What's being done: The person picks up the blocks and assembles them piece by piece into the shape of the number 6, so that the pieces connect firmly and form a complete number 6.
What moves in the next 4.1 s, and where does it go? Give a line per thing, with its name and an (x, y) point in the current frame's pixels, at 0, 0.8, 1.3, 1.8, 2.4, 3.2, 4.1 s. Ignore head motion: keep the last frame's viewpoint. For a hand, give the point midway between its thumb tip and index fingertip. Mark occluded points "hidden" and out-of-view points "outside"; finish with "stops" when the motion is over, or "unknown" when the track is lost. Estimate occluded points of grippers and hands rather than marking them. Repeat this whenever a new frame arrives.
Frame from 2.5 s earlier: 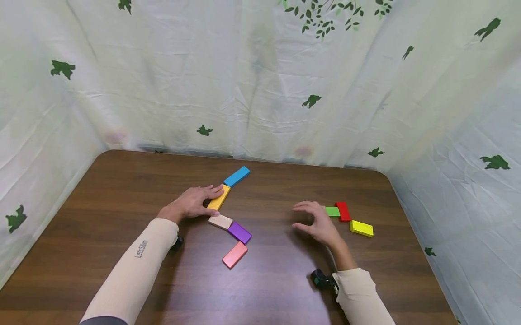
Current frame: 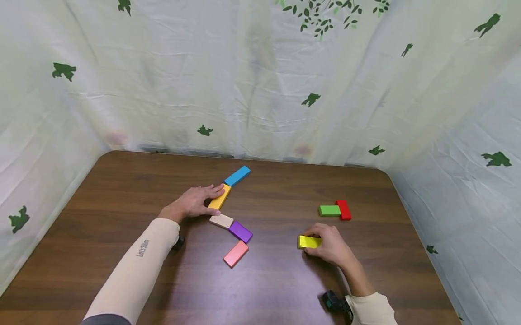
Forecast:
yellow block: (310, 242) (276, 240) (245, 240) (218, 245) (211, 249) stops
right hand: (297, 244) (266, 242) (234, 242) (209, 247) (201, 251) (199, 256) (200, 256)

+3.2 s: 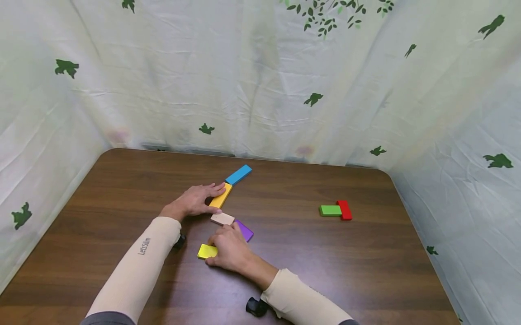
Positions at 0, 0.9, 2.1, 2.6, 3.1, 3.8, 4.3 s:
right hand: (201, 254) (201, 254) (335, 199) (338, 206) (341, 208) stops

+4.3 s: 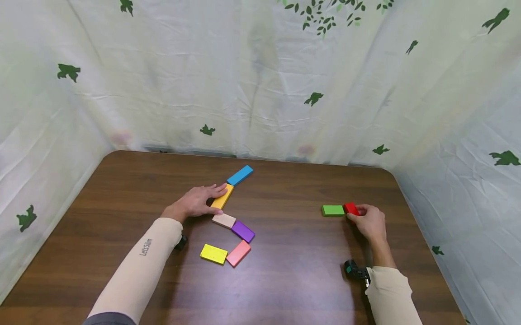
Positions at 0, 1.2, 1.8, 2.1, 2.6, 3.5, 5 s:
red block: (353, 210) (305, 208) (271, 216) (252, 220) (230, 226) (205, 232) (202, 231)
right hand: (345, 210) (296, 209) (261, 217) (242, 221) (220, 227) (196, 232) (195, 235)

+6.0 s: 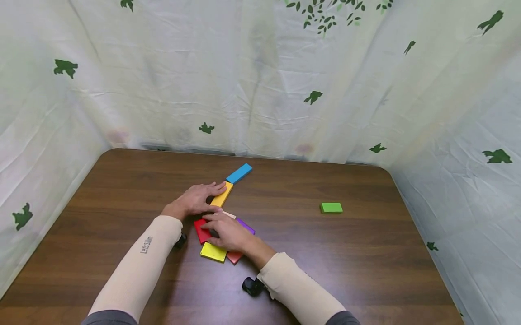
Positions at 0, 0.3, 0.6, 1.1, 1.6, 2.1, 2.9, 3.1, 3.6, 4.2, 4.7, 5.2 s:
right hand: (197, 233) (198, 233) (198, 234) (198, 234) (198, 235) (201, 245) (202, 252) stops

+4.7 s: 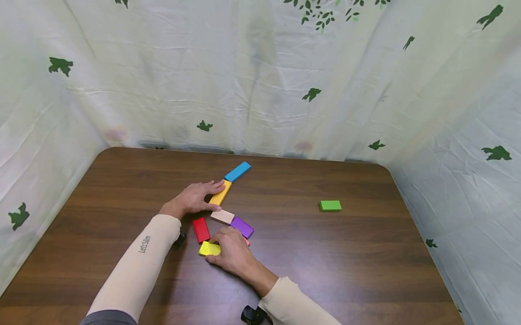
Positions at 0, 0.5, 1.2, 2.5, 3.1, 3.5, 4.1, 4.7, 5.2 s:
green block: (330, 206) (330, 206) (330, 206) (330, 206) (330, 206) (331, 206) (331, 205) (329, 205) (315, 206)
right hand: (201, 251) (201, 251) (214, 233) (311, 197) (323, 205) (325, 205) (326, 206) (324, 206) (311, 207)

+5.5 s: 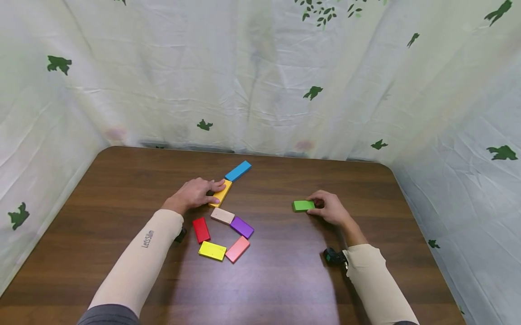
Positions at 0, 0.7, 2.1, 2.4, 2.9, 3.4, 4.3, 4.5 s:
green block: (304, 206) (277, 206) (215, 209) (210, 210) (205, 211) (201, 211) stops
right hand: (299, 206) (272, 206) (211, 210) (207, 210) (204, 212) stops

